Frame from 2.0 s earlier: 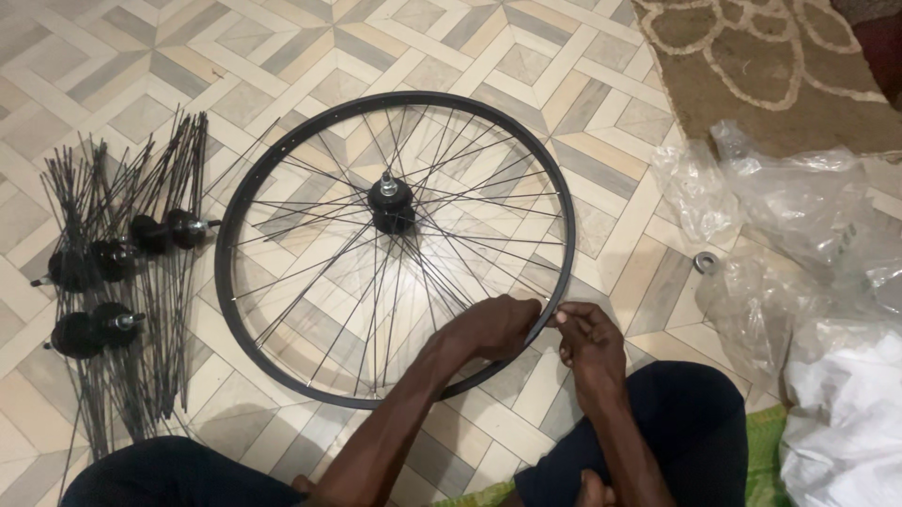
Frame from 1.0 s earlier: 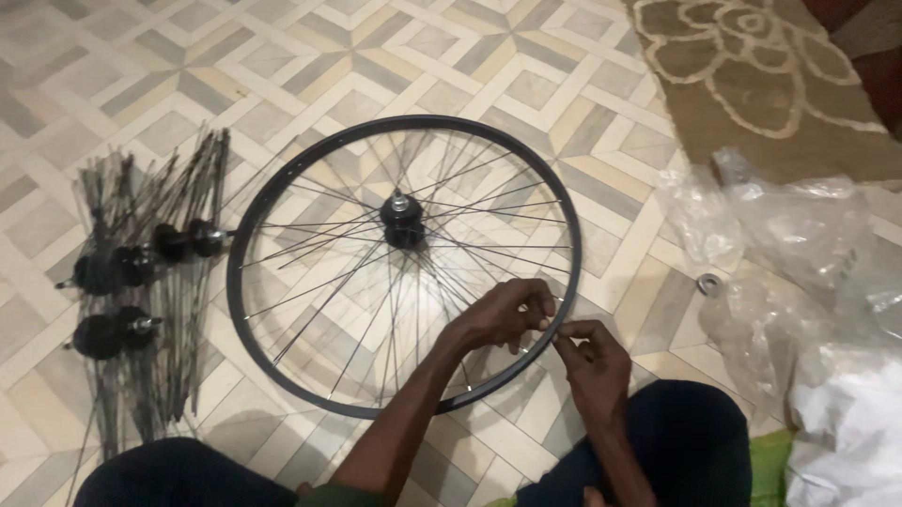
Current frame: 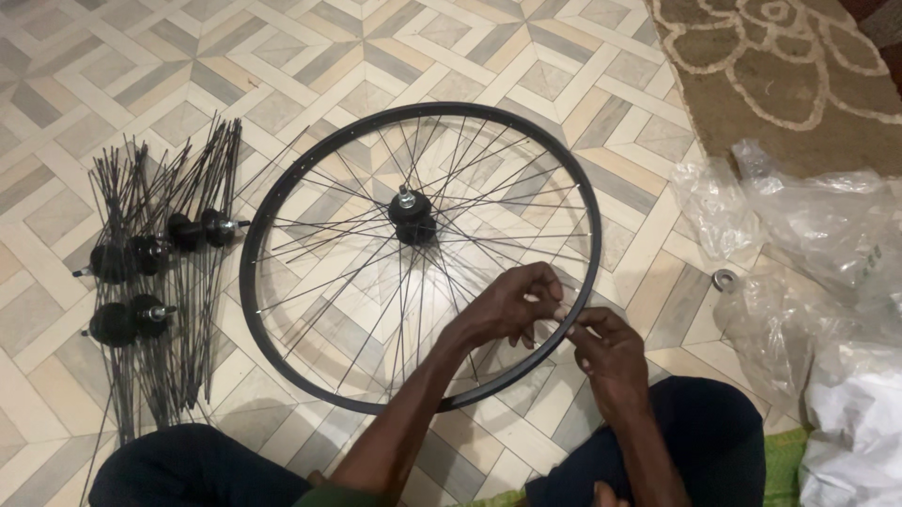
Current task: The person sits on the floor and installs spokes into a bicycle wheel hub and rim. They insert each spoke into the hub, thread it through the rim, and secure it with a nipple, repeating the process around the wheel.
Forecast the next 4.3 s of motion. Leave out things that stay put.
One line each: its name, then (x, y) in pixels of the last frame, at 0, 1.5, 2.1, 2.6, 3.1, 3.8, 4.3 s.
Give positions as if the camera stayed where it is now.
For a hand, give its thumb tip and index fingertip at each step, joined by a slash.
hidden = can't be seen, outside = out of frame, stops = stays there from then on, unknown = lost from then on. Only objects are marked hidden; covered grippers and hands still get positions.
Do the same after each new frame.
left hand: (559, 309)/(551, 300) (564, 315)/(572, 271) (564, 311)/(577, 269) (562, 313)/(576, 273) (417, 273)/(407, 251) (423, 351)/(412, 349) (393, 336)/(392, 347)

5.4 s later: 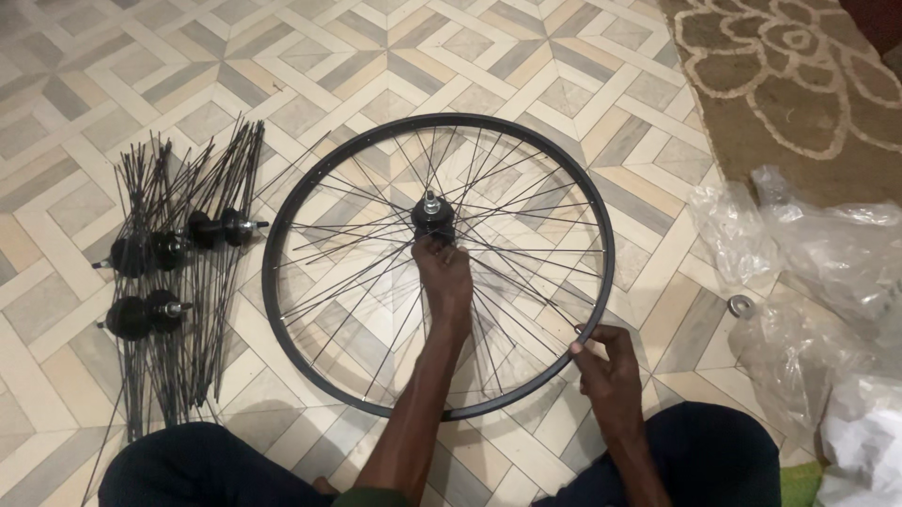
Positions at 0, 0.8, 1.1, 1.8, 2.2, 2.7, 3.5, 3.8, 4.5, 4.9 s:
left hand: (462, 247)/(435, 233) (440, 276)/(423, 254) (428, 279)/(423, 253) (515, 294)/(482, 291) (557, 355)/(557, 348) (578, 329)/(579, 327) (573, 330)/(567, 313) (576, 325)/(567, 312) (577, 338)/(563, 317) (578, 345)/(560, 324)
right hand: (575, 347)/(587, 338) (600, 319)/(603, 308) (593, 320)/(606, 304) (593, 324)/(608, 303) (593, 329)/(606, 308) (615, 356)/(602, 344) (611, 352)/(603, 342) (611, 354)/(603, 341) (585, 365)/(592, 355) (586, 365)/(591, 352)

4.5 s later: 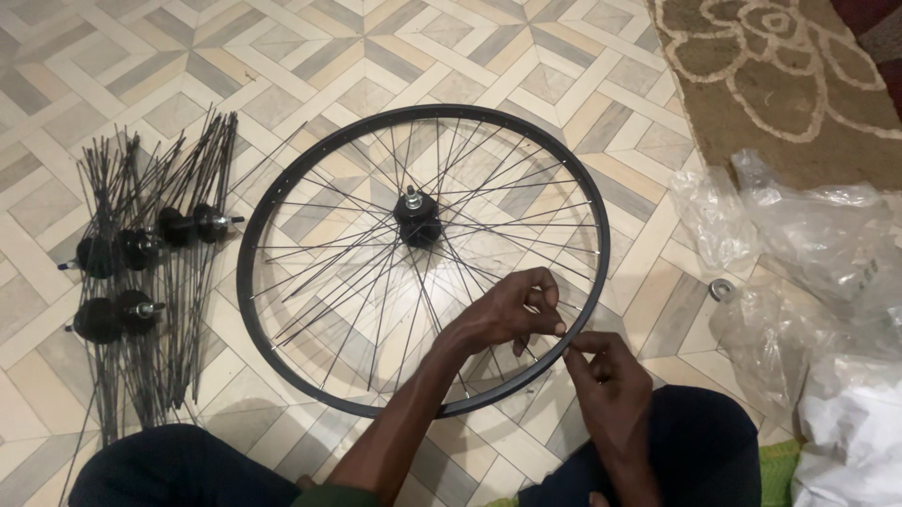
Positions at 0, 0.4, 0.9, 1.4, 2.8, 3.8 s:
left hand: (562, 327)/(547, 306) (563, 334)/(544, 313) (560, 337)/(545, 315) (562, 336)/(545, 315) (568, 327)/(573, 308) (564, 338)/(582, 307)

